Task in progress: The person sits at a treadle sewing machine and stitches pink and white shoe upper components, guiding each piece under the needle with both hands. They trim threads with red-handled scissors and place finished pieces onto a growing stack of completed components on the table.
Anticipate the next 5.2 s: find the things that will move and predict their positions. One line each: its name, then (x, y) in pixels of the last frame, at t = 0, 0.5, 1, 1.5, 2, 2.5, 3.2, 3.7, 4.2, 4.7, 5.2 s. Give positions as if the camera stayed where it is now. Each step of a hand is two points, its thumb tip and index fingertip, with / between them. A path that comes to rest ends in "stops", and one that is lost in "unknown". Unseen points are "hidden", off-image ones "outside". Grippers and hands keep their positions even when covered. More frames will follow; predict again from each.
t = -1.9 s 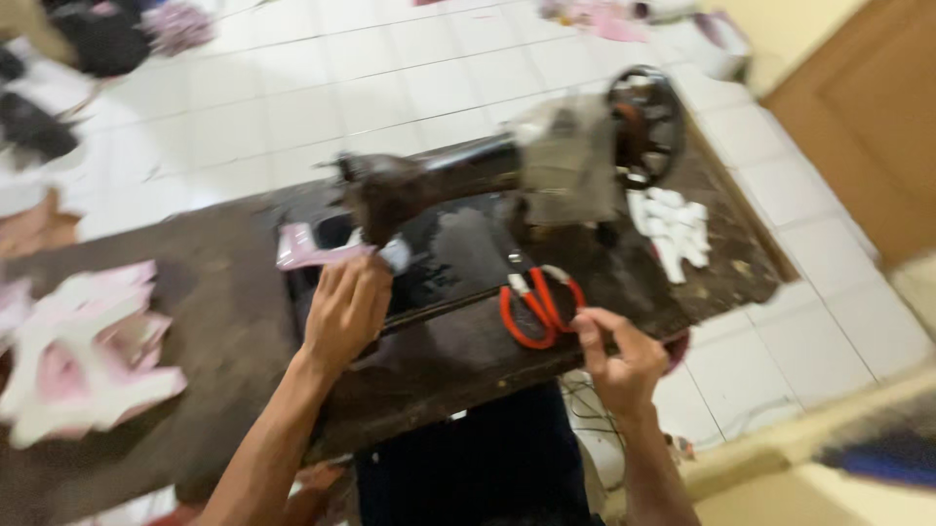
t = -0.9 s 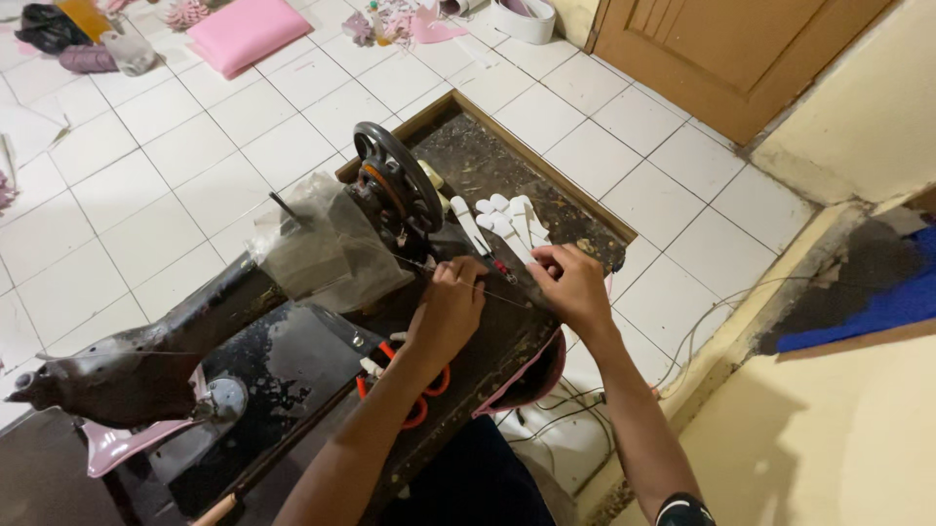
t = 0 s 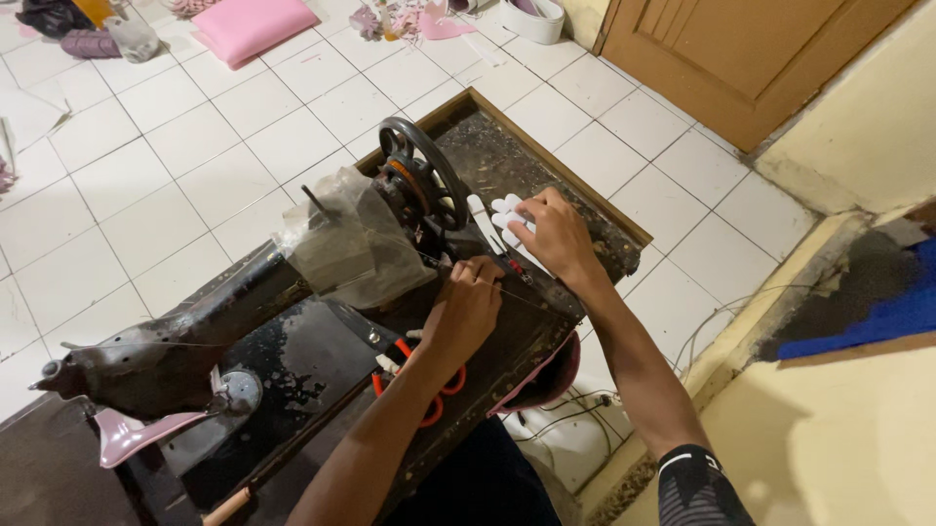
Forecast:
pink shoe upper piece: (139, 434) (139, 434) (139, 434) (139, 434) (139, 434) (139, 434) (83, 433) (164, 404) stops
narrow pink strap with white backing: (522, 224) (533, 173) (439, 401) (314, 515) outside outside (280, 399) (276, 335) (291, 321) (281, 331) (270, 342)
small white rounded tab: hidden hidden (418, 353) (272, 477) outside hidden hidden hidden hidden hidden hidden
left hand: (499, 286)/(501, 274) (485, 305)/(494, 278) (420, 388)/(416, 363) (278, 494)/(290, 484) outside outside (167, 415)/(165, 401) (168, 410)/(157, 404) (186, 413)/(178, 409) stops
right hand: (509, 226)/(519, 211) (539, 159)/(530, 154) (436, 375)/(432, 357) (297, 497)/(284, 488) (214, 478)/(208, 475) outside (282, 412)/(294, 415) (267, 330)/(287, 343) (265, 303)/(274, 325) (262, 312)/(272, 335) (249, 323)/(267, 343)

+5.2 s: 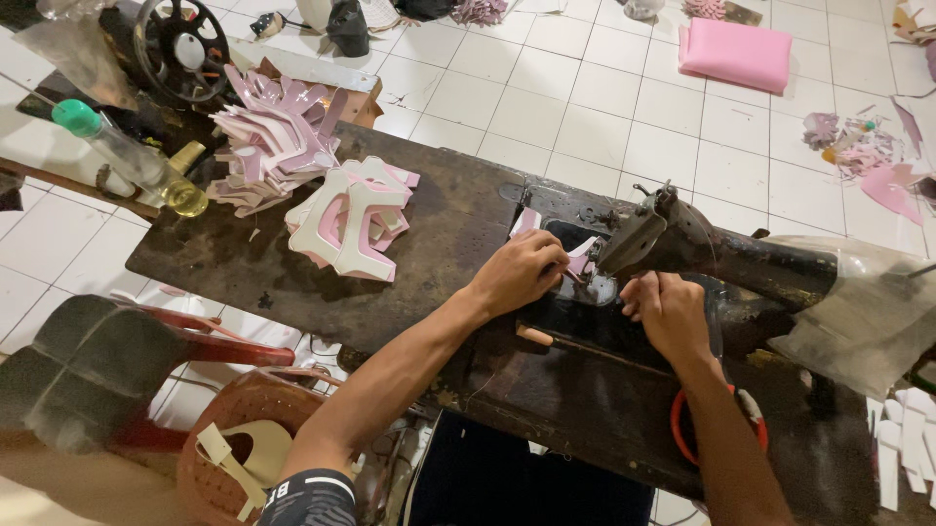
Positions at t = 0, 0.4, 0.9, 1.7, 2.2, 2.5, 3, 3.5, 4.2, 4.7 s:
pink shoe upper piece: (566, 257) (571, 258) (570, 280) (571, 279) (568, 277) (569, 275) (568, 270) (571, 268) (574, 261) (574, 258)
narrow pink strap with white backing: (635, 292) (627, 291) (687, 190) (623, 309) (619, 304) (623, 304) (621, 301) (620, 304) (617, 299) (605, 293)
left hand: (561, 272)/(562, 263) (565, 277)/(565, 269) (574, 311)/(575, 293) (572, 322)/(572, 308) (560, 326)/(563, 311) (562, 324)/(572, 303) (558, 328)/(575, 301) (560, 311)/(573, 297) (565, 305)/(574, 292) (568, 299)/(575, 291)
right hand: (648, 270)/(630, 290) (652, 268)/(628, 281) (683, 202)/(663, 203) (631, 307)/(628, 307) (614, 300)/(614, 301) (612, 298)/(613, 299) outside (724, 330)/(739, 340) (616, 312)/(614, 298) (617, 311)/(610, 290)

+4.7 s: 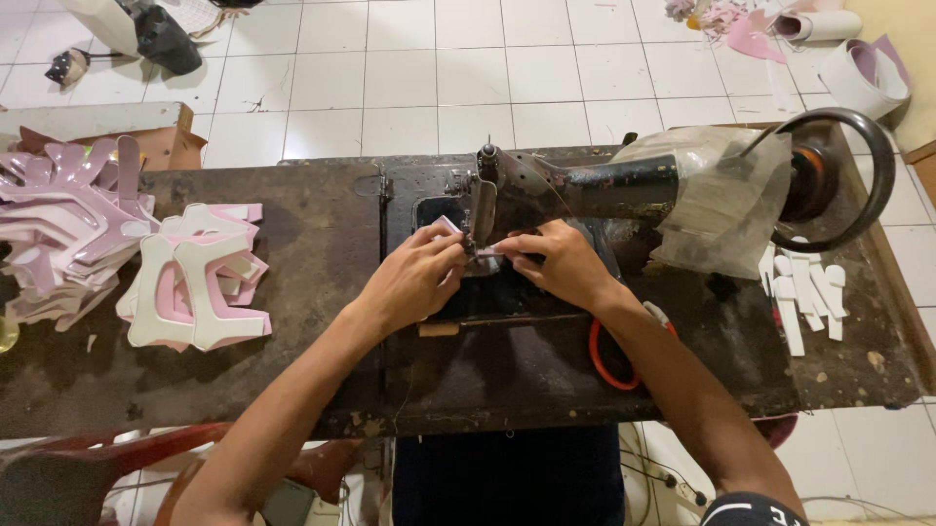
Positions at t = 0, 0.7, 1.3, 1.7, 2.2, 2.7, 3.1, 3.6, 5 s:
pink shoe upper piece: (446, 229) (462, 305) (506, 294) (507, 289) (507, 284) (507, 281) (509, 276) (509, 277) (488, 263)
right hand: (513, 263)/(498, 246) (507, 208)/(505, 184) (514, 229)/(508, 206) (515, 234)/(513, 221) (509, 219)/(506, 193) (509, 219)/(506, 213) stops

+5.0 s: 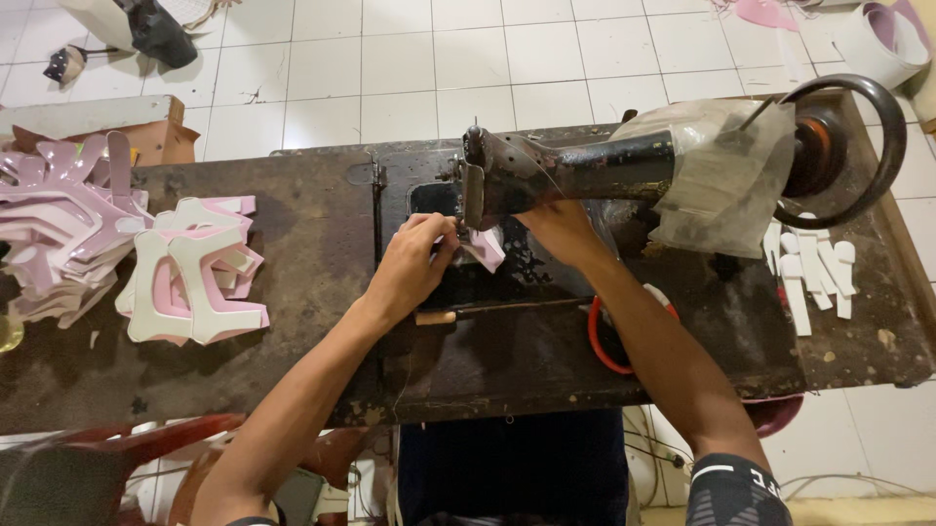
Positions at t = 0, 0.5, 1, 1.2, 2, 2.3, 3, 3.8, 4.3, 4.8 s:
pink shoe upper piece: (484, 248) (484, 249) (422, 194) (422, 193) (425, 187) (427, 177) (428, 157) (411, 164) (402, 179) (349, 274)
narrow pink strap with white backing: hidden hidden (471, 283) (469, 281) (468, 273) (467, 264) (466, 250) (453, 215) (444, 223) (437, 239)
left hand: (452, 244)/(449, 237) (453, 245)/(446, 238) (462, 262)/(451, 226) (462, 261)/(454, 228) (464, 279)/(454, 224) (466, 277)/(455, 219) (460, 259)/(456, 219) (458, 248)/(456, 226) (458, 256)/(454, 225) (453, 265)/(444, 235)
right hand: (507, 202)/(504, 193) (511, 201)/(508, 193) (509, 197)/(505, 191) (508, 198)/(504, 183) (499, 266)/(484, 254) (501, 267)/(482, 253) (513, 228)/(514, 233) (510, 201)/(498, 197) (510, 201)/(498, 206) (514, 206)/(499, 206)

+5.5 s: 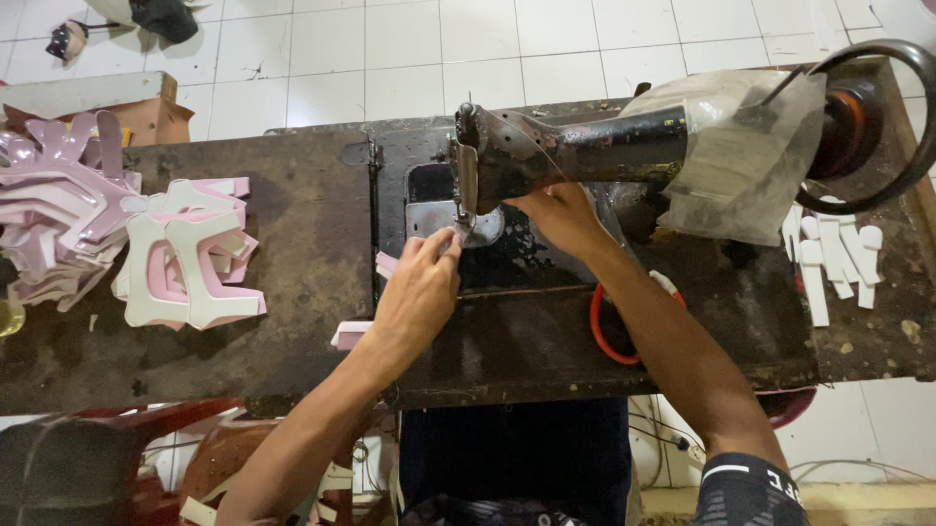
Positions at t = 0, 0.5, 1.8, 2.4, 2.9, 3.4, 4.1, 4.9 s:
pink shoe upper piece: (367, 314) (453, 357) (502, 275) (506, 253) (508, 248) (509, 246) (478, 312) (399, 240)
narrow pink strap with white backing: (453, 237) (463, 240) (450, 225) (452, 198) (447, 193) (441, 188) (407, 256) (365, 192)
left hand: (451, 273)/(457, 238) (479, 267)/(469, 243) (465, 250)/(439, 208) (462, 232)/(443, 194) (452, 233)/(429, 239) (454, 250)/(436, 263) (429, 325)/(412, 341) (475, 266)/(465, 242)
right hand: (517, 188)/(505, 189) (513, 184)/(503, 186) (514, 242)/(506, 231) (885, 79)/(906, 53) (634, 192)/(628, 190) (514, 198)/(517, 201) (889, 63)/(914, 88) unknown

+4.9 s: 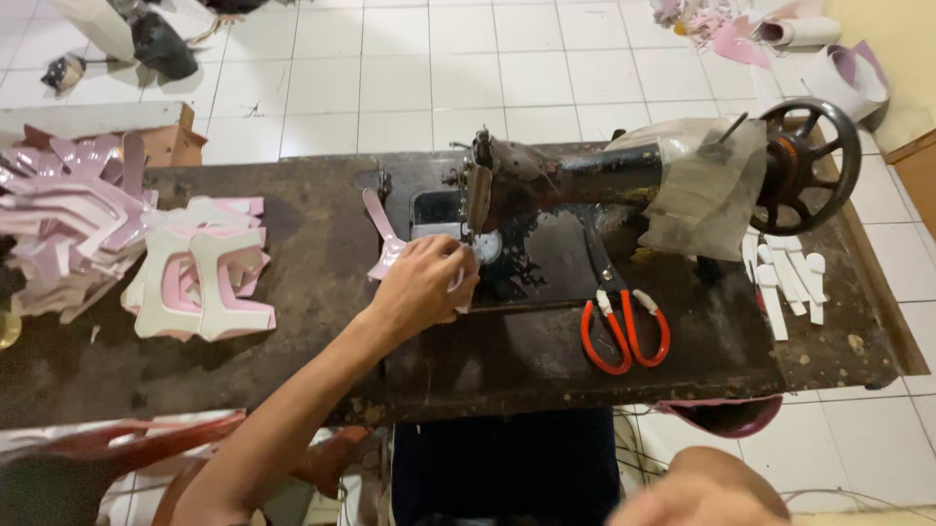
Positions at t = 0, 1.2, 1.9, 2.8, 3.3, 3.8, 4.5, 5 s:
pink shoe upper piece: (407, 260) (425, 249) (424, 229) (434, 197) (431, 201) (467, 271) (452, 283) (511, 258)
narrow pink strap with white backing: (377, 215) (389, 200) (400, 182) (458, 157) (441, 159) (361, 244) (390, 326) (559, 308)
left hand: (476, 285)/(467, 263) (468, 291)/(455, 281) (453, 306)/(469, 252) (445, 265)/(450, 253) (448, 265)/(448, 254) (481, 290)/(465, 262) (455, 267)/(447, 246) (465, 281)/(444, 266)

